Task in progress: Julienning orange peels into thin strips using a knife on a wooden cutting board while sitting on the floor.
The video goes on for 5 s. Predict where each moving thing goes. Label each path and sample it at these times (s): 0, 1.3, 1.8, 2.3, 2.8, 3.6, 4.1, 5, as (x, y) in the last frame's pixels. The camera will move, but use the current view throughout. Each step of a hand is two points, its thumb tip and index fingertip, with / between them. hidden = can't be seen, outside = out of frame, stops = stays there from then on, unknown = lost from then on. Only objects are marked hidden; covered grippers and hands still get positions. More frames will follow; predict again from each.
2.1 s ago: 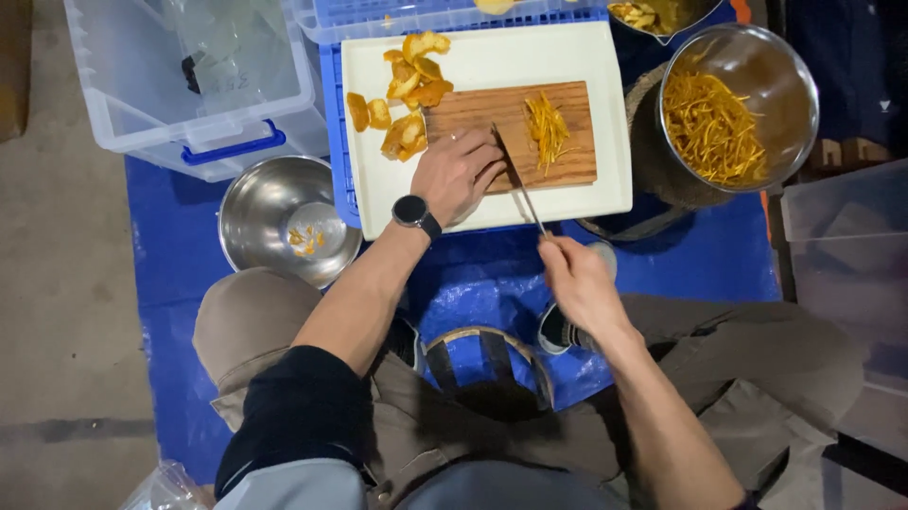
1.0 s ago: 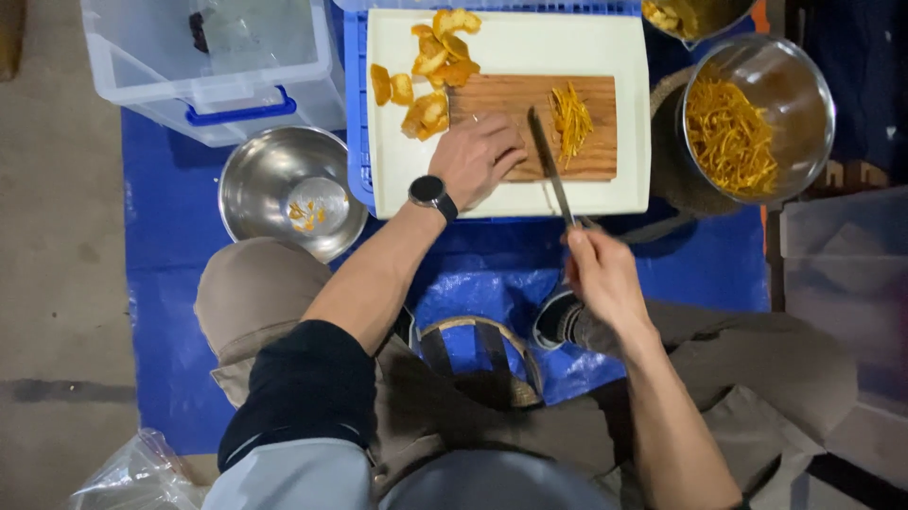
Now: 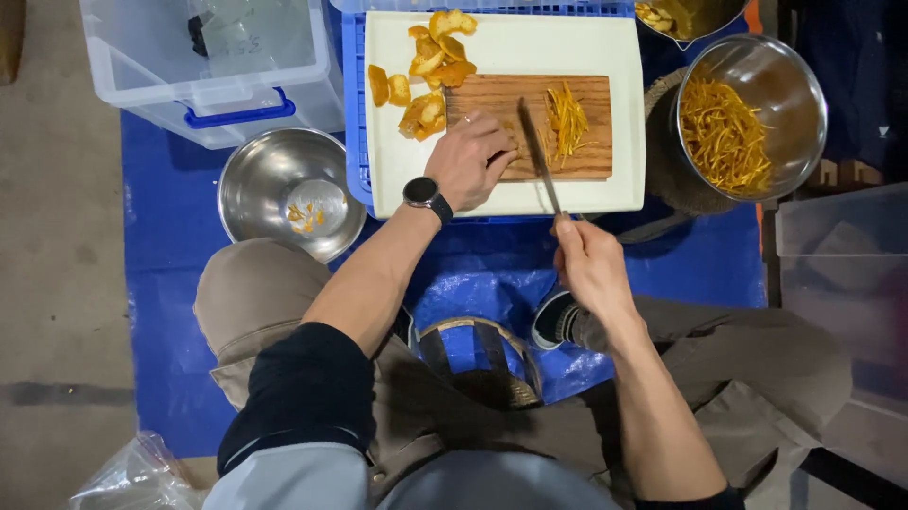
kitchen knife: (548, 180) (538, 196) (546, 210) (540, 205) (547, 194) (560, 198) (556, 189) (553, 189)
orange peel piece: (512, 143) (513, 154) (514, 162) (511, 157) (514, 153) hidden hidden hidden
left hand: (515, 150)/(508, 155) (516, 155)/(505, 156) (512, 158)/(505, 158) (511, 155)/(505, 154) (511, 156)/(504, 157) (542, 150)/(551, 151) (521, 132)/(546, 139) (425, 118)/(398, 98)
right hand: (559, 228)/(546, 262) (554, 243)/(549, 285) (560, 255)/(555, 285) (557, 245)/(549, 272) (564, 240)/(555, 259) (566, 246)/(586, 233) (560, 241)/(580, 224) (574, 230)/(559, 241)

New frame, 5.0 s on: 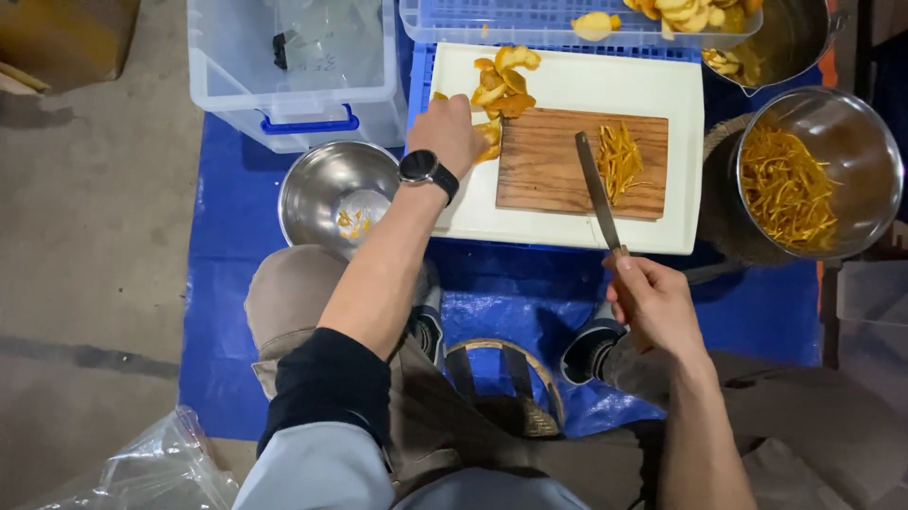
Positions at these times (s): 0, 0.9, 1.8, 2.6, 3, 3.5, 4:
kitchen knife: (604, 217) (605, 223) (610, 224) (600, 223) (590, 220) (587, 224) (571, 224)
orange peel piece: (484, 133) (454, 118) (466, 116) (543, 146) (549, 165) stops
left hand: (483, 136)/(459, 116) (457, 147)/(453, 130) (458, 143)/(456, 131) (543, 160)/(534, 153) (537, 170)/(548, 154) (551, 176)/(546, 169) (551, 172)/(541, 169)
right hand: (622, 260)/(605, 269) (624, 270)/(607, 277) (624, 269)/(614, 268) (616, 272)/(606, 275) (607, 266)/(595, 276) (604, 261)/(598, 304) (598, 268)/(582, 279)

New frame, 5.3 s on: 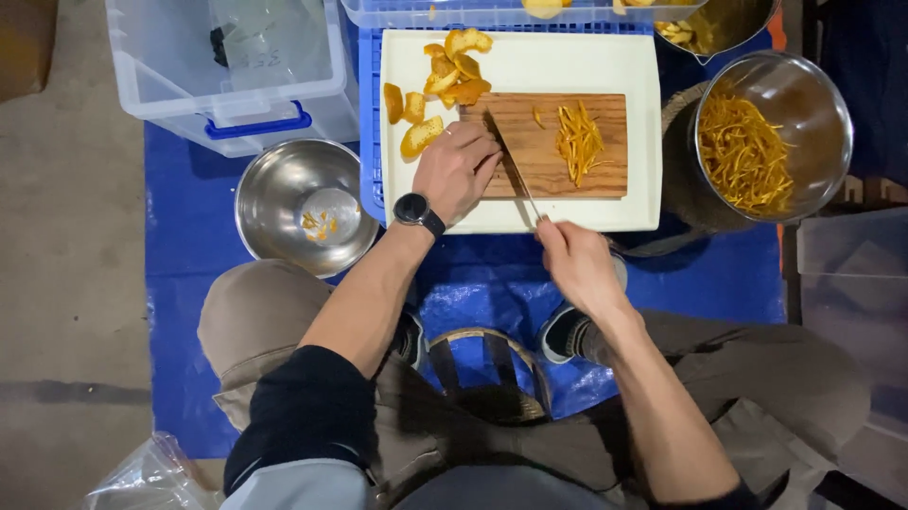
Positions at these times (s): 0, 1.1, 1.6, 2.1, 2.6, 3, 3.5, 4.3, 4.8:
kitchen knife: (525, 188) (532, 193) (520, 186) (526, 198) (530, 205) (529, 203) (532, 209) (568, 199) (546, 211)
left hand: (501, 151)/(497, 152) (502, 153)/(492, 158) (500, 151)/(493, 156) (499, 155)/(492, 158) (500, 158)/(493, 160) (500, 157)/(496, 158) (500, 156)/(494, 155) (524, 168)/(530, 154) (372, 95)/(392, 80)
right hand: (540, 225)/(542, 262) (555, 233)/(545, 279) (536, 231)/(540, 274) (553, 239)/(547, 289) (548, 243)/(543, 281) (552, 238)/(546, 289) (546, 253)/(540, 275) (579, 242)/(578, 255) (566, 249)/(549, 269)

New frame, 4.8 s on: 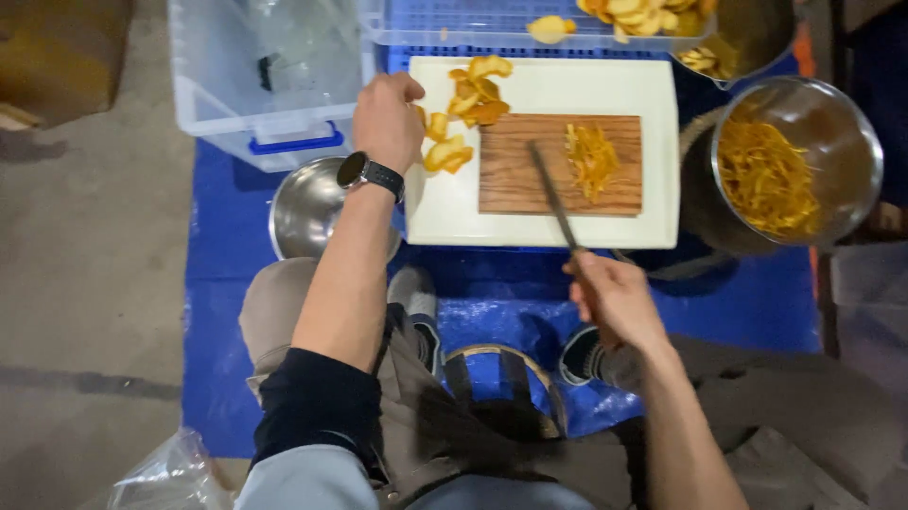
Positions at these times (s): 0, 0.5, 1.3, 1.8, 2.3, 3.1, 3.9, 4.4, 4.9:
orange peel piece: (448, 154) (450, 144) (530, 174) (527, 158) (527, 154) (517, 160) (525, 166) stops
orange peel piece: (485, 112) (485, 112) (485, 112) (485, 112) (485, 112) (503, 113) (532, 153) stops
left hand: (401, 110)/(420, 97) (442, 156)/(442, 146) (508, 168)/(523, 146) (525, 184)/(528, 163) (518, 172)/(523, 154) (495, 134)/(497, 117) (529, 171)/(524, 149) (529, 173)/(528, 167) (532, 176)/(526, 171)
right hand: (582, 257)/(565, 276) (593, 253)/(573, 276) (581, 261)/(564, 282) (581, 257)/(566, 292) (583, 257)/(569, 297) (583, 266)/(569, 294) (577, 259)/(565, 297) (581, 259)/(572, 306) (578, 266)/(571, 313)

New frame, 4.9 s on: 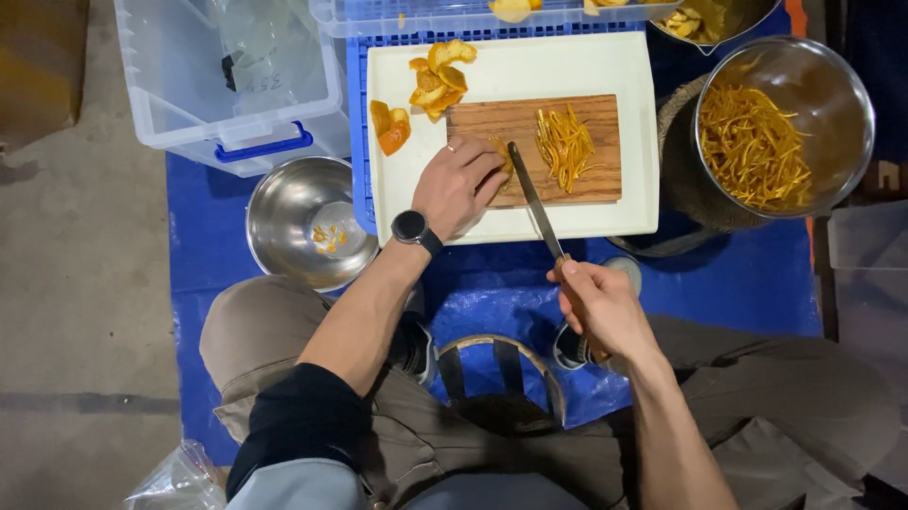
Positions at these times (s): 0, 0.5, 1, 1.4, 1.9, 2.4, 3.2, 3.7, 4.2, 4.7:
kitchen knife: (543, 222) (540, 225) (541, 222) (522, 195) (541, 210) (529, 193) (520, 182) (532, 204) (520, 179) (529, 204)
right hand: (562, 260)/(557, 310) (565, 265)/(560, 273) (563, 267)/(563, 274) (542, 231)/(544, 249) (566, 247)/(565, 280) (550, 227)/(548, 246) (542, 216)/(546, 257) (553, 244)/(556, 290) (541, 219)/(545, 262) (555, 242)/(553, 286)

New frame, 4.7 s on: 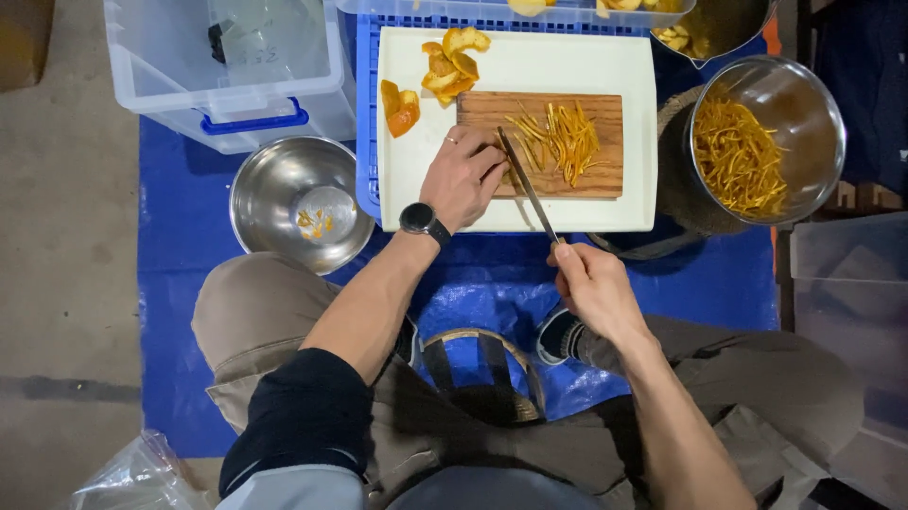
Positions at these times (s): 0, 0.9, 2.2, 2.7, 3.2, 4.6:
kitchen knife: (538, 207) (531, 195) (550, 184) (573, 172) (562, 178) (534, 202)
left hand: (513, 161)/(502, 161) (512, 159)/(505, 158) (510, 161)/(501, 162) (527, 171)/(518, 164) (515, 137)/(519, 135) (499, 169)/(495, 172)
right hand: (561, 246)/(555, 290) (546, 232)/(547, 274) (567, 223)/(561, 270) (592, 212)/(573, 260) (582, 220)/(570, 266) (551, 228)/(547, 266)

